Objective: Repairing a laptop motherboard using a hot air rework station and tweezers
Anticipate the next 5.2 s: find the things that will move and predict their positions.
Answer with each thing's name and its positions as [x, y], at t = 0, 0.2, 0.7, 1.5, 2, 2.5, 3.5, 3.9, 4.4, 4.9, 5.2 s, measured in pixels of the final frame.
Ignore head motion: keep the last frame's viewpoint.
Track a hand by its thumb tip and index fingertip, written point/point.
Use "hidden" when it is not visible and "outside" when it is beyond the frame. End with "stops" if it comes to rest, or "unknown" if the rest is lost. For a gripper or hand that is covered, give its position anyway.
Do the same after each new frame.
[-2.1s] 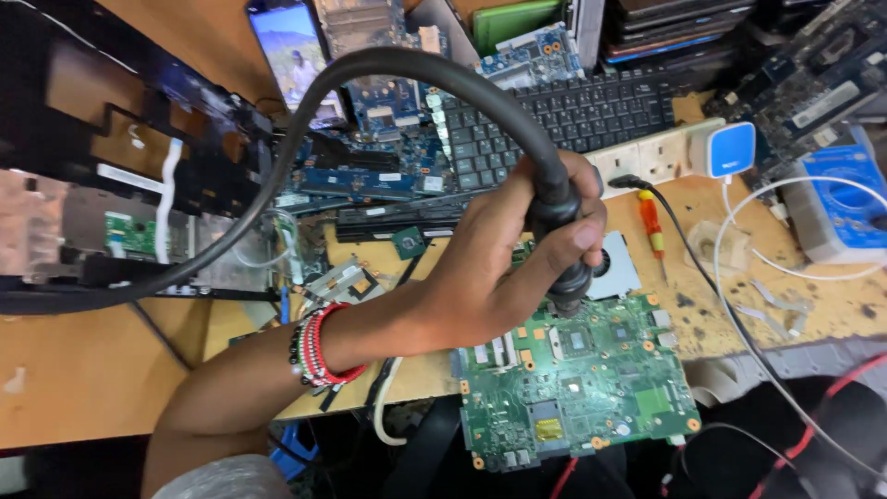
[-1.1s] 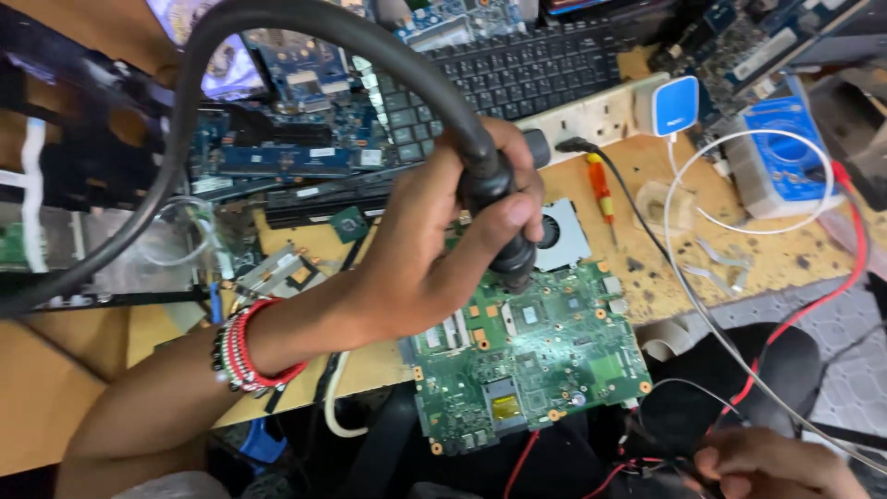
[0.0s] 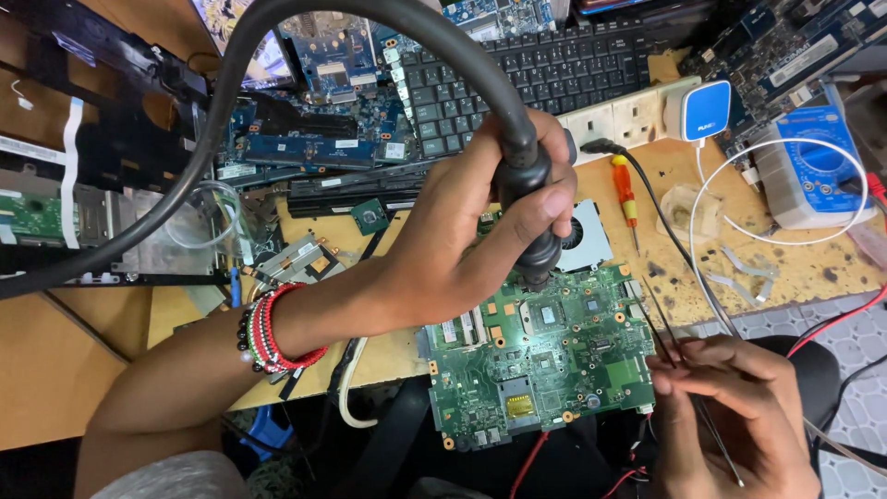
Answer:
black tweezers: [685, 381] [661, 360] [612, 348] [591, 340] [580, 340] [574, 341] [602, 343] [602, 347] [596, 348] stops
right hand: [653, 360]/[663, 371] [643, 354]/[655, 363] [599, 340]/[605, 350] [582, 336]/[586, 347] [577, 338]/[578, 348] [567, 338]/[572, 347] [594, 337]/[607, 345] [590, 342]/[612, 346] [582, 340]/[600, 354] [579, 337]/[599, 354] [576, 336]/[594, 352]

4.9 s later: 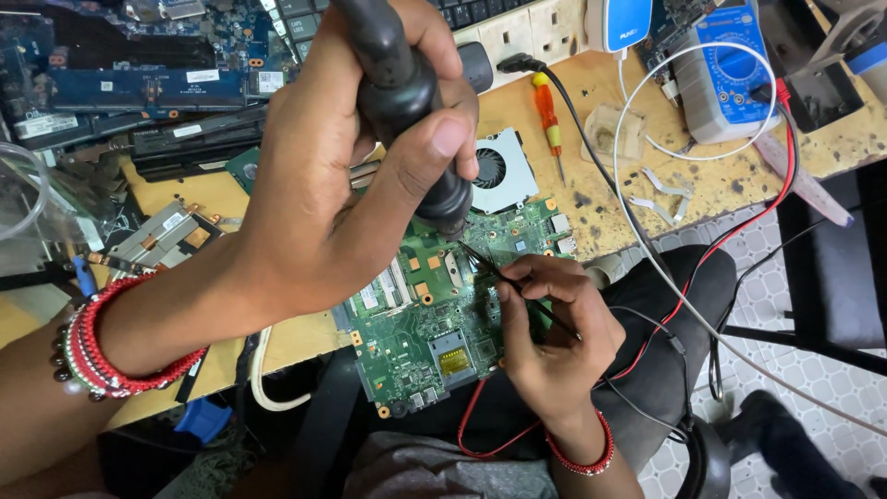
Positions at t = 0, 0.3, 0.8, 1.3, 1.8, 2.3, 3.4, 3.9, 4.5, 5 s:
black tweezers: [521, 291] [518, 290] [514, 290] [511, 292] stops
right hand: [506, 282]/[527, 298] [502, 281]/[522, 298] [502, 283]/[519, 302] [498, 288]/[514, 301] [492, 287]/[509, 305] stops

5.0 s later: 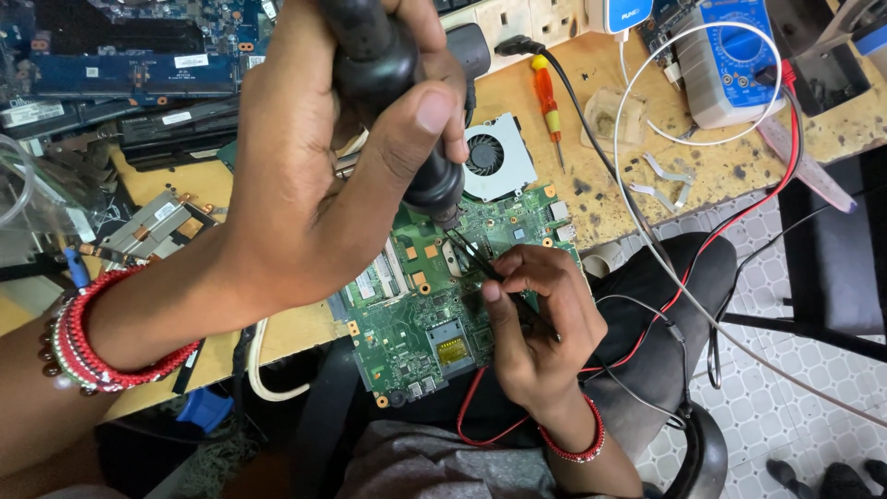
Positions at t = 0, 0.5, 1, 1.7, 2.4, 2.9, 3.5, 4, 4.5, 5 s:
black tweezers: [503, 283] [504, 283] [504, 282] [505, 284] [484, 287] [484, 285] [499, 289] [500, 286] [496, 285] [493, 283]
right hand: [492, 281]/[505, 290] [494, 281]/[505, 291] [496, 280]/[506, 291] [494, 283]/[507, 292] [477, 286]/[487, 292] [479, 283]/[490, 293] [497, 285]/[503, 299] [498, 282]/[504, 294] [493, 281]/[500, 293] [489, 281]/[497, 289]

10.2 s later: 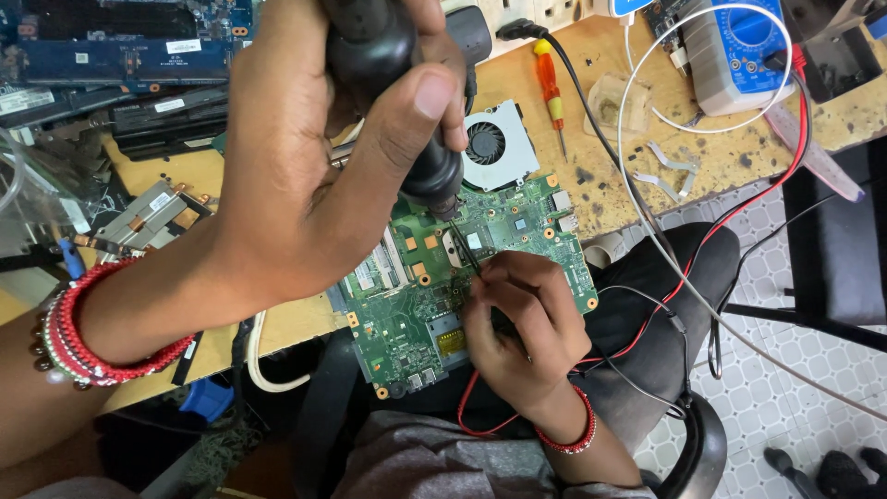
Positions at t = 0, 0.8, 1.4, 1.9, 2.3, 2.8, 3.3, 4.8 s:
black tweezers: [484, 279] [487, 279] [486, 280] [486, 278] [487, 279] [485, 277] [485, 276] [503, 281]
right hand: [475, 277]/[485, 291] [480, 277]/[491, 289] [483, 275]/[490, 289] [484, 275]/[489, 287] [483, 276]/[490, 288] [482, 274]/[490, 284] [480, 274]/[489, 284] [498, 276]/[505, 294]

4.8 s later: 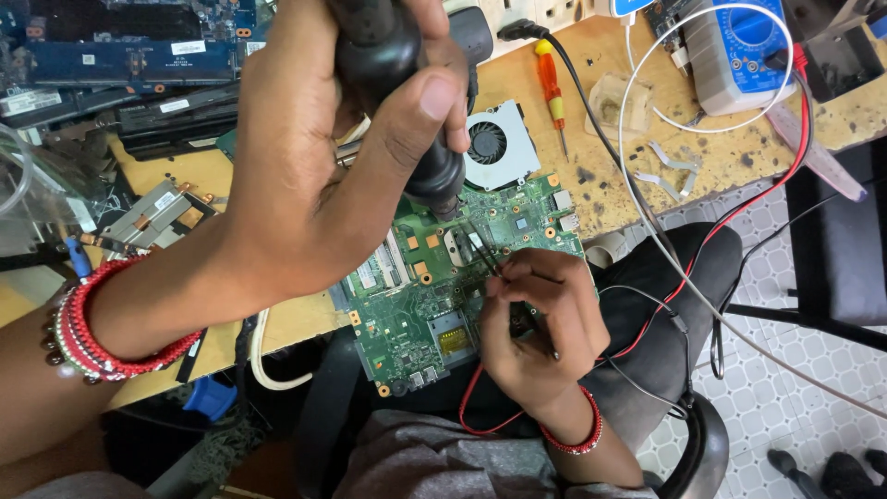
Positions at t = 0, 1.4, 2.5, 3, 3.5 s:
black tweezers: [504, 280] [535, 272] [552, 260] [506, 284] [493, 278]
right hand: [500, 275]/[507, 293] [540, 280]/[530, 290] [554, 274]/[543, 271] [498, 280]/[504, 284] [493, 279]/[492, 279]

